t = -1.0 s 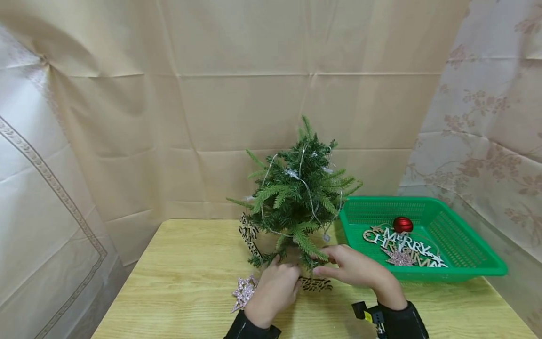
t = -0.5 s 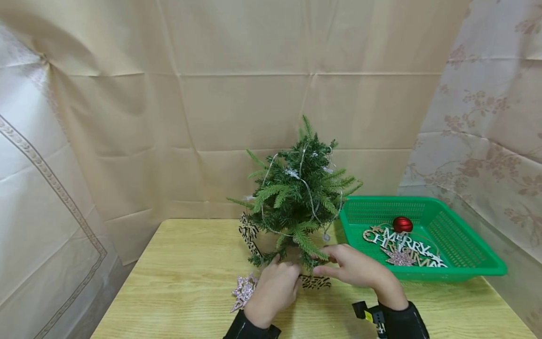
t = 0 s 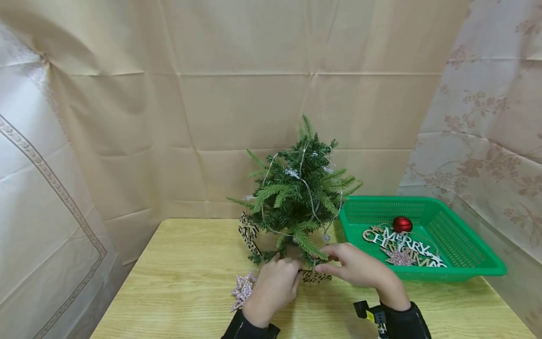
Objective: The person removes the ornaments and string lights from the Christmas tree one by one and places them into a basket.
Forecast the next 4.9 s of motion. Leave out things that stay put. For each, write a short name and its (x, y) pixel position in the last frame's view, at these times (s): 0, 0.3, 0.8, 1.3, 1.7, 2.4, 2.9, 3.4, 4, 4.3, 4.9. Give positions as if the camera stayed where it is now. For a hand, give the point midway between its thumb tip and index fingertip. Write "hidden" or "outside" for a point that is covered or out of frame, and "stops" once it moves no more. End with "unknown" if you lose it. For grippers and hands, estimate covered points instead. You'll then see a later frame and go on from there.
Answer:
wooden Merry Christmas ornament: (314, 276) (314, 273) (315, 270) (315, 268) (318, 268) (326, 273) (326, 272) (324, 271) (324, 271) (327, 270) (377, 248)
left hand: (302, 275) (302, 272) (303, 270) (304, 268) (306, 268) (312, 271) (313, 269) (312, 268) (314, 269) (319, 271) (346, 285)
right hand: (314, 262) (316, 261) (319, 258) (321, 264) (326, 265) (341, 265) (347, 268) (344, 268) (342, 265) (344, 261) (395, 237)

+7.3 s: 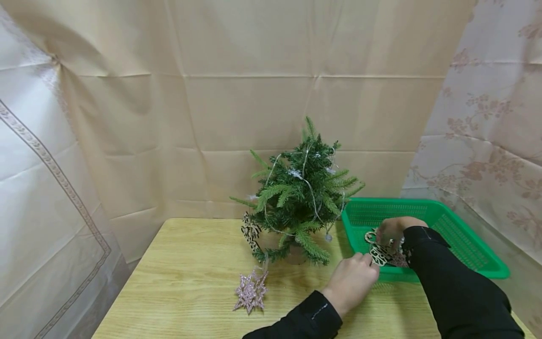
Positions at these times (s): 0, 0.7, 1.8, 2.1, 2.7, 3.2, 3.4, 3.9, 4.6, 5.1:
pink glitter star ornament: (251, 293) (251, 293) (251, 293) (251, 293) (257, 294) (257, 296) (258, 297) (258, 301) (258, 285) (251, 275)
left hand: (372, 271) (370, 278) (257, 249) (249, 253) (258, 272) (260, 279) (260, 279) (260, 280) (261, 271) (251, 261)
right hand: (379, 243) (363, 233) (309, 296) (274, 290) (262, 262) (267, 260) (268, 260) (268, 261) (268, 258) (268, 254)

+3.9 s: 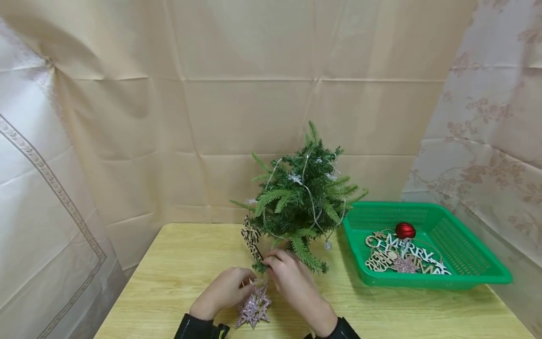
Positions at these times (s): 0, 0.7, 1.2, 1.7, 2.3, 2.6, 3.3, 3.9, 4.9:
pink glitter star ornament: (253, 307) (253, 291) (246, 280) (237, 276) (238, 274) (240, 274) (241, 273) (257, 280) (377, 260)
left hand: (258, 285) (258, 275) (249, 266) (239, 260) (237, 257) (237, 257) (237, 261) (248, 268) (352, 299)
right hand: (266, 266) (266, 263) (265, 259) (262, 259) (259, 261) (256, 264) (255, 271) (267, 276) (393, 251)

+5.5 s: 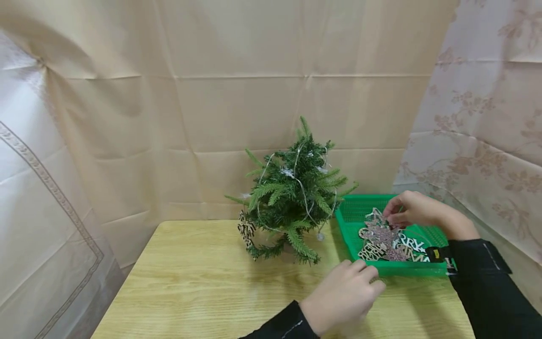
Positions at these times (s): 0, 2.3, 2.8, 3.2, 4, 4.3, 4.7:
pink glitter star ornament: (380, 234) hidden hidden (415, 252) stops
left hand: (377, 290) (366, 271) (366, 273) (376, 288) (312, 278) (264, 247) (239, 226)

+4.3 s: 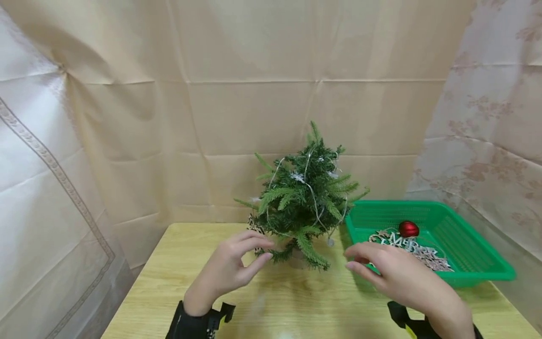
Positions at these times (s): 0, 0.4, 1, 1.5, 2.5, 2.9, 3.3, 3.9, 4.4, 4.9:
two-piece white wooden lettering ornament: (255, 226) (255, 226) (255, 226) (255, 230) (252, 235) (250, 235) (249, 238) (248, 239) (249, 238) (245, 228)
left hand: (273, 251) (248, 230) (245, 229) (250, 230) (251, 246) (247, 246) (245, 246) (241, 229) (245, 229) (247, 230)
right hand: (344, 262) (279, 283) (244, 247) (251, 244) (259, 238) (259, 240) (255, 247) (258, 250) (256, 241) (254, 231)

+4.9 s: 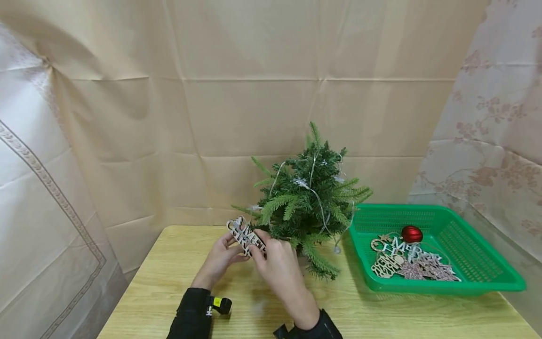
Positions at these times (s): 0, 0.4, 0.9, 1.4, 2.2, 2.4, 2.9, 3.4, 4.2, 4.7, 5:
two-piece white wooden lettering ornament: (245, 236) (242, 234) (238, 231) (236, 228) (237, 233) (236, 233) (235, 231) (264, 232) (282, 237) (286, 239) (289, 243)
left hand: (245, 235) (233, 229) (223, 219) (214, 208) (202, 203) (202, 207) (207, 213) (232, 224) (264, 238) (270, 241) (274, 244)
right hand: (253, 238) (251, 237) (252, 238) (252, 240) (252, 243) (250, 244) (253, 247) (289, 244) (297, 237) (301, 240) (306, 240)

